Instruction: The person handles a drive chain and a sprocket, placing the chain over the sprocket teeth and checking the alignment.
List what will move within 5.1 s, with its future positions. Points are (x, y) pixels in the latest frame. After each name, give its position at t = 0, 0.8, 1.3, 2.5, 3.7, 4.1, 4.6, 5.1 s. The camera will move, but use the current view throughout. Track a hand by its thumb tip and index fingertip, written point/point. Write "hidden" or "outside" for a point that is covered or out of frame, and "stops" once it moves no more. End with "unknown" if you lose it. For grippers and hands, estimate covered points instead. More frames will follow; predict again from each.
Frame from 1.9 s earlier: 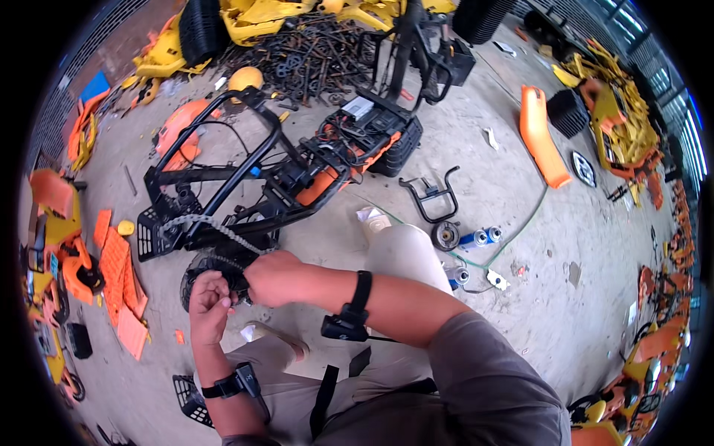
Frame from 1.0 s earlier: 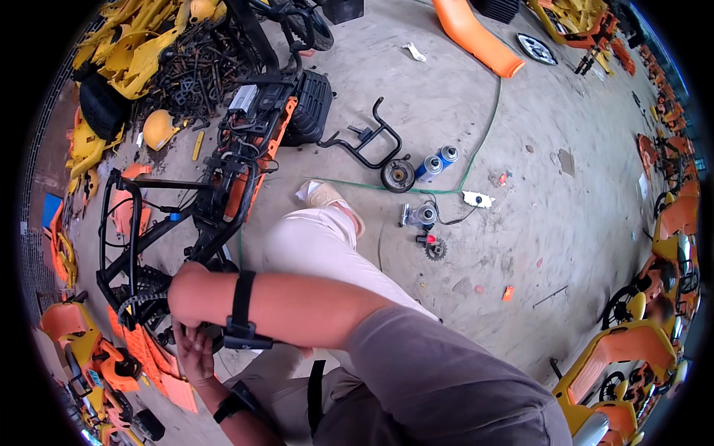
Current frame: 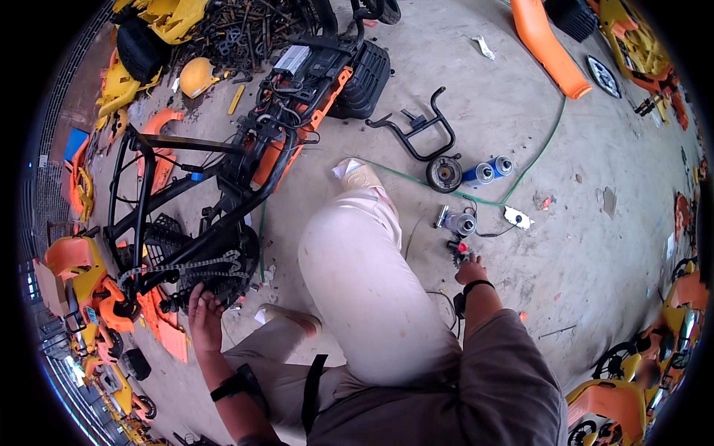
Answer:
silver metal drive chain: (184, 266) (184, 266) (184, 266) (184, 266) (161, 282) (233, 289) (204, 259) (187, 274)
dark toothed sprocket: (464, 260) (451, 267) (403, 181) (160, 321) (195, 315) (183, 322) (186, 314) (199, 307)
left hand: (200, 301)/(200, 284) (206, 301)/(207, 284) (204, 304)/(202, 283) (183, 301)/(191, 277) (214, 298)/(215, 275) (212, 309)/(209, 276) (211, 296)/(209, 280) (224, 288)/(212, 267)
right hand: (462, 275)/(463, 264) (451, 270)/(457, 266) (459, 168)/(444, 156) (186, 306)/(180, 284) (157, 297)/(159, 290) (189, 280)/(202, 273) (192, 273)/(194, 260) (183, 288)/(179, 278)

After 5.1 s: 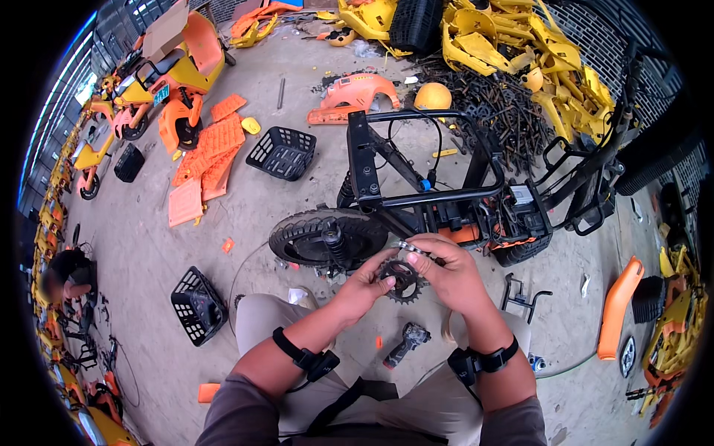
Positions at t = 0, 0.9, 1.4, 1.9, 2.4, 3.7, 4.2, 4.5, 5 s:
silver metal drive chain: (414, 250) (429, 265) (445, 250) (425, 258) (390, 295) (377, 268) (380, 258) (383, 262) (399, 256)
dark toothed sprocket: (400, 281) (368, 333) (369, 333) (363, 329) (351, 332) (359, 332) (365, 323) (359, 326) (354, 322)
left hand: (397, 280)/(400, 257) (412, 311)/(414, 289) (411, 306)/(410, 287) (387, 284)/(405, 291) (389, 291)/(404, 297) (387, 277)/(382, 280) (386, 274)/(384, 271) (383, 276)/(380, 272) (386, 284)/(386, 278)
right hand: (412, 258)/(411, 246) (457, 234)/(441, 223) (491, 222)/(489, 205) (452, 238)/(463, 218) (423, 284)/(420, 260) (396, 279)/(392, 274) (397, 275)/(398, 267) (400, 270)/(403, 264) (415, 251)/(418, 247)

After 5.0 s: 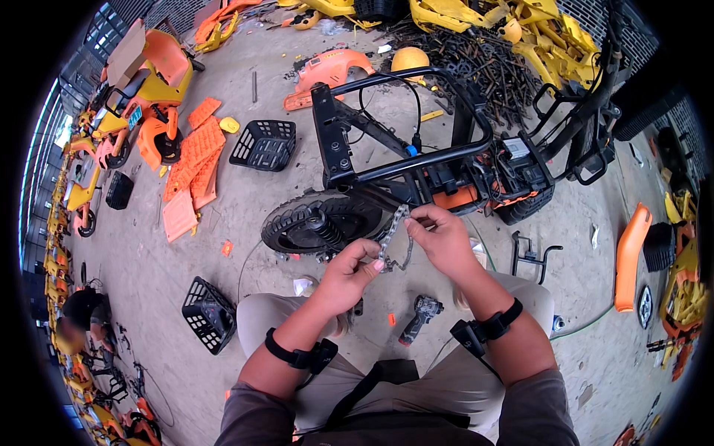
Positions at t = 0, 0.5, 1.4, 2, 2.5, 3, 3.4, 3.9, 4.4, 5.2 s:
silver metal drive chain: (394, 231) (394, 229) (392, 233) (399, 235) (399, 239) (413, 243) (416, 244) (422, 264) (430, 270) (444, 258)
dark toothed sprocket: (354, 309) (355, 303) (359, 300) hidden hidden hidden (363, 303) (369, 304) (372, 305) (377, 301)
left hand: (380, 264)/(379, 257) (378, 262)/(377, 255) (377, 263)/(378, 251) (378, 263)/(378, 252) (383, 266)/(385, 255) (399, 265)/(400, 249) (399, 265)/(401, 254) (405, 276)/(407, 262) (415, 291)/(416, 277) (416, 291)/(415, 271)
right hand: (406, 224)/(409, 220) (409, 221)/(412, 216) (404, 223)/(401, 216) (412, 224)/(402, 221) (406, 239)/(399, 230) (424, 227)/(420, 224) (435, 228)/(443, 234) (433, 235)/(429, 234) (436, 252)/(428, 241) (489, 210)/(488, 241)

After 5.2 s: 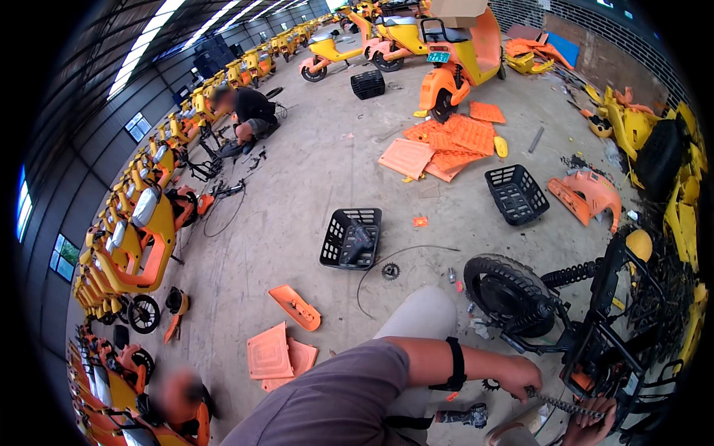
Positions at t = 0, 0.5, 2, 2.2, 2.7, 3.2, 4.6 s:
silver metal drive chain: (564, 406) (569, 396) (539, 386) (524, 389) (567, 408) (570, 392) (562, 379)
dark toothed sprocket: (492, 382) (490, 377) (505, 372) (507, 373) (512, 377) (517, 365) (516, 351)
left hand: (518, 404)/(531, 392) (523, 393)/(536, 379) (544, 354)/(537, 343) (546, 349)/(538, 341) (556, 352)/(554, 355) (550, 332)/(542, 340) (545, 314)/(541, 318)
right hand: (619, 405)/(599, 420) (629, 398)/(610, 413) (528, 443)/(537, 444) outside (622, 428)/(600, 443) (621, 424)/(602, 438) (596, 411)/(602, 391)

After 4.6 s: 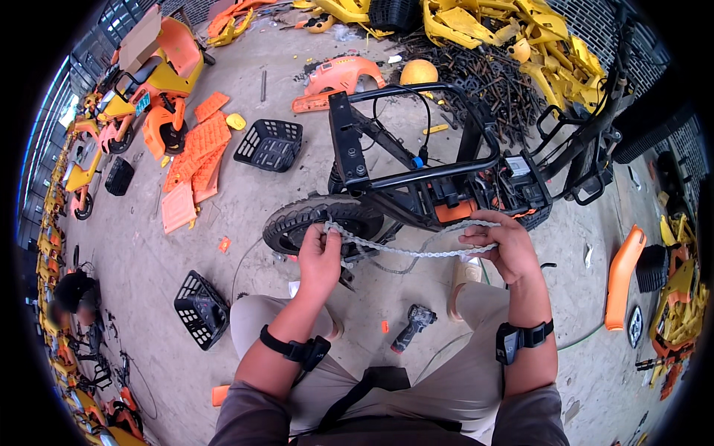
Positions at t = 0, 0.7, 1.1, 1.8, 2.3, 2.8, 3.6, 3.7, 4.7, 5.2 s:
silver metal drive chain: (413, 253) (429, 267) (434, 269) (426, 271) (429, 261) (424, 271) (419, 270) (419, 271) (422, 262) (432, 246)
dark toothed sprocket: (345, 279) (347, 305) (348, 304) (341, 302) (336, 303) (336, 299) (326, 296) (326, 296) (320, 290) (320, 296)
left hand: (333, 229)/(336, 234) (364, 278)/(374, 272) (362, 281)/(370, 277) (352, 282)/(361, 277) (349, 283)/(356, 277) (348, 279)/(353, 271) (334, 274)/(336, 272) (333, 273)/(336, 271) (322, 271)/(328, 265) (323, 269)/(324, 266)
right hand: (487, 236)/(474, 216) (496, 254)/(491, 216) (505, 226)/(497, 205) (489, 228)/(476, 210) (507, 221)/(502, 204) (498, 222)/(490, 202) (485, 227)/(486, 215) (483, 234)/(485, 219) (515, 240)/(513, 221) (523, 222)/(524, 211)

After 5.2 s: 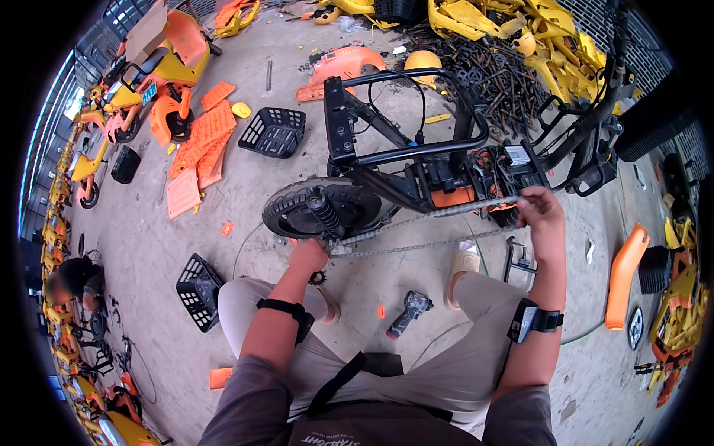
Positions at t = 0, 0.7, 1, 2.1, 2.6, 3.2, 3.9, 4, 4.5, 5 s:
silver metal drive chain: (426, 229) (433, 255) (453, 216) (404, 251) (413, 239) (411, 247) (401, 225) (399, 227) (404, 238) (404, 237)
dark toothed sprocket: (317, 278) (326, 283) (371, 268) (379, 258) (387, 259) (394, 247) (403, 257) stops
left hand: (321, 250)/(322, 248) (346, 262)/(344, 251) (382, 255)/(381, 239) (359, 224)/(376, 222) (384, 251)/(396, 245) (390, 247)/(387, 239) (402, 263)/(394, 251) (402, 261)/(393, 250) stops
right hand: (517, 206)/(519, 195) (489, 207)/(499, 194) (442, 218)/(449, 204) (400, 249)/(399, 242) (402, 252)/(400, 240) (407, 223)/(412, 206) (406, 221)/(398, 214) (405, 224)/(397, 216) (411, 221)/(394, 221) (417, 218)/(398, 220)

